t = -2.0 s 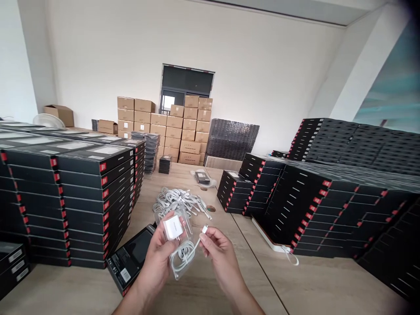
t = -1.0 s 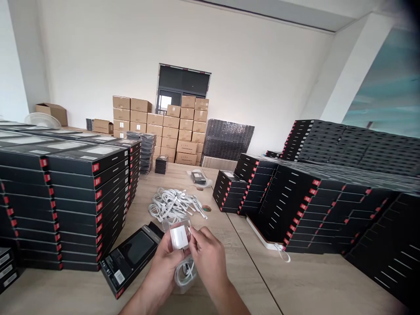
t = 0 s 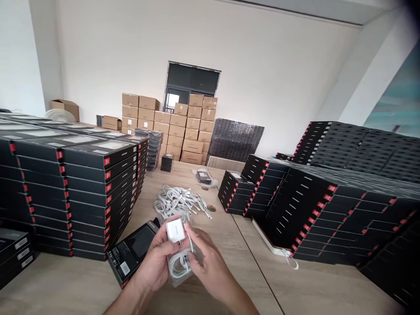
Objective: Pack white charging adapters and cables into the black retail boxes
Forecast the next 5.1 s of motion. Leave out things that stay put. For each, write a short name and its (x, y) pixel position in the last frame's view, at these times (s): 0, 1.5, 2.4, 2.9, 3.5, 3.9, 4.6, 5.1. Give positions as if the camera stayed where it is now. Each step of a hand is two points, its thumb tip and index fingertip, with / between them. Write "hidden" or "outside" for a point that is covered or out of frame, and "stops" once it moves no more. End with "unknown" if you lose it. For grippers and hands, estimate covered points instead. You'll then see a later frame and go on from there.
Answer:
clear tray with white charger and cable: (178, 248) (182, 231) (197, 251) (200, 255) (197, 226) (193, 232) (194, 243) (192, 260)
black retail box: (135, 251) (135, 251) (142, 247) (149, 260) (153, 249) (171, 250) (199, 264) (198, 261)
left hand: (180, 245)/(178, 217) (186, 254)/(186, 234) (171, 234)/(164, 217) (161, 256)/(158, 230) (169, 251)/(178, 215) (174, 260)/(182, 217) (183, 248)/(170, 208) (179, 241)/(180, 221)
right hand: (193, 255)/(185, 223) (191, 247)/(193, 237) (214, 231)/(210, 226) (216, 233)/(214, 232) (219, 229)/(222, 219) (217, 233)/(209, 224) (212, 235)/(202, 229) (213, 240)/(215, 234)

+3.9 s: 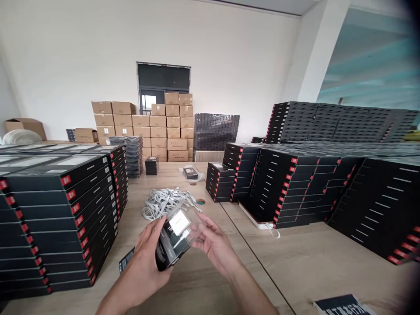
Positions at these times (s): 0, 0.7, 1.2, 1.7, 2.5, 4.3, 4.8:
clear tray with white charger and cable: (178, 229) (176, 240) (178, 257) (182, 253) (181, 255) hidden hidden
black retail box: (155, 253) (176, 260) (180, 256) (182, 251) (181, 253) outside outside
left hand: (164, 262)/(166, 217) (166, 248)/(146, 212) (165, 241)/(164, 221) (169, 244)/(171, 237) (166, 245)/(175, 238) outside (167, 241)/(172, 238)
right hand: (200, 224)/(194, 217) (193, 228)/(185, 224) (195, 232)/(198, 226) (195, 236)/(198, 238) (192, 243)/(188, 238) unknown

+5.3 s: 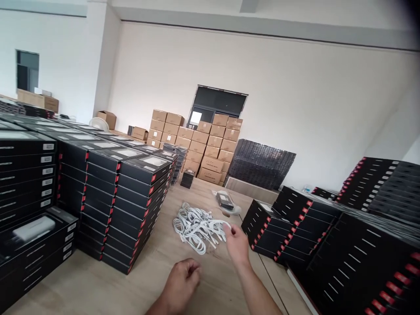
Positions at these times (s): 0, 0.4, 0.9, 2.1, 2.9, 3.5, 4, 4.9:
coiled white cable: (219, 227) (196, 276) (211, 277) (219, 279) (215, 285) (216, 285) (212, 300) (211, 305)
left hand: (203, 269)/(203, 278) (206, 268)/(209, 282) (213, 288)/(215, 294) (220, 299)/(218, 292) (223, 293)/(219, 294) (222, 293)/(217, 295) (223, 309)/(211, 314) outside
right hand: (221, 225)/(220, 231) (212, 276)/(211, 293) (222, 273)/(219, 265) (234, 266)/(226, 268) (236, 267)/(223, 267) (237, 266)/(226, 264) (228, 289)/(223, 295) (222, 295)/(219, 295)

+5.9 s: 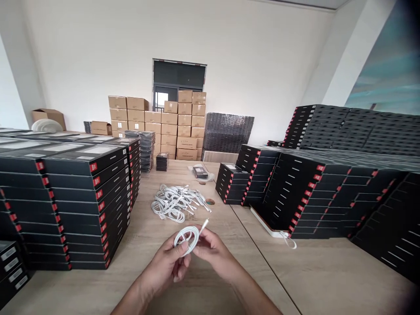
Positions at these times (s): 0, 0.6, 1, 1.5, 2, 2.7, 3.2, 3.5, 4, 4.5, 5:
coiled white cable: (186, 240) (187, 239) (183, 239) (186, 246) (208, 248) (211, 249) stops
black retail box: (233, 169) (233, 169) (233, 169) (233, 169) (233, 169) (233, 169) (225, 170) (171, 229) (171, 232) (177, 249) (176, 241)
clear tray with white charger: hidden hidden hidden hidden hidden hidden hidden (169, 220) (163, 230) hidden hidden
left hand: (189, 241)/(193, 240) (190, 236)/(190, 242) (188, 236)/(186, 243) (192, 242)/(189, 249) (202, 247)/(204, 261) (185, 249)/(186, 254) (186, 241)/(185, 248) (163, 221)/(165, 214) (180, 230)/(159, 205) (176, 264)/(194, 229) (176, 245)/(184, 215)
right hand: (190, 247)/(187, 231) (197, 228)/(196, 241) (195, 242)/(194, 256) (194, 233)/(191, 234) (214, 217)/(205, 230) (223, 202)/(229, 193) (224, 177)/(224, 173) (176, 253)/(172, 232) (176, 258)/(175, 232) unknown

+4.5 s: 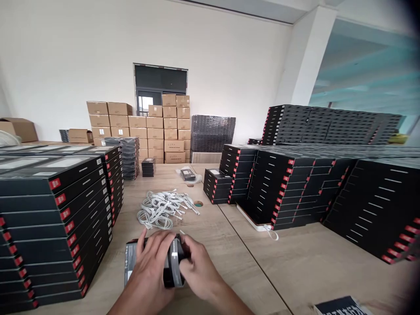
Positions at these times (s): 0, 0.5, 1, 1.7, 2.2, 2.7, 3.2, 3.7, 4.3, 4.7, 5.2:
coiled white cable: (197, 253) (197, 253) (197, 253) (197, 253) (192, 238) (168, 243) (170, 253) (166, 255) (165, 253) (169, 259) (171, 263)
black retail box: (154, 262) (150, 254) (154, 253) (117, 270) stops
clear tray with white charger: hidden hidden hidden (179, 270) (146, 232) (154, 234) (160, 238) (157, 237) (158, 237) (163, 242) (167, 246)
left hand: (160, 276)/(178, 235) (160, 255)/(166, 223) (163, 256)/(171, 227) (177, 256)/(178, 255) (151, 231)/(145, 225) (164, 241)/(157, 228) (167, 245)/(163, 232) (168, 243)/(161, 233) (157, 246)/(156, 221) (164, 249)/(160, 224) (171, 250)/(165, 223)

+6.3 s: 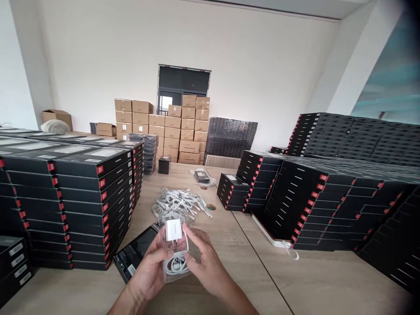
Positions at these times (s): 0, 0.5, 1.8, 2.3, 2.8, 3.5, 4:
coiled white cable: (177, 263) (181, 263) (177, 259) (184, 281) (190, 225) (190, 216) (187, 222)
black retail box: (136, 253) (136, 253) (136, 253) (136, 253) (148, 253) (159, 253) (160, 256)
clear tray with white charger: (175, 246) (177, 245) (173, 243) (184, 260) (201, 222) (202, 216) (199, 220)
left hand: (175, 252)/(177, 222) (176, 253)/(176, 221) (172, 249)/(172, 221) (181, 266)/(191, 240) (166, 247)/(161, 225) (165, 267)/(181, 237) (165, 271)/(177, 231)
right hand: (188, 255)/(182, 224) (193, 243)/(184, 225) (186, 261)/(180, 245) (204, 232)/(200, 219) (221, 225)/(222, 222) (224, 224)/(224, 213) (222, 226)/(222, 214)

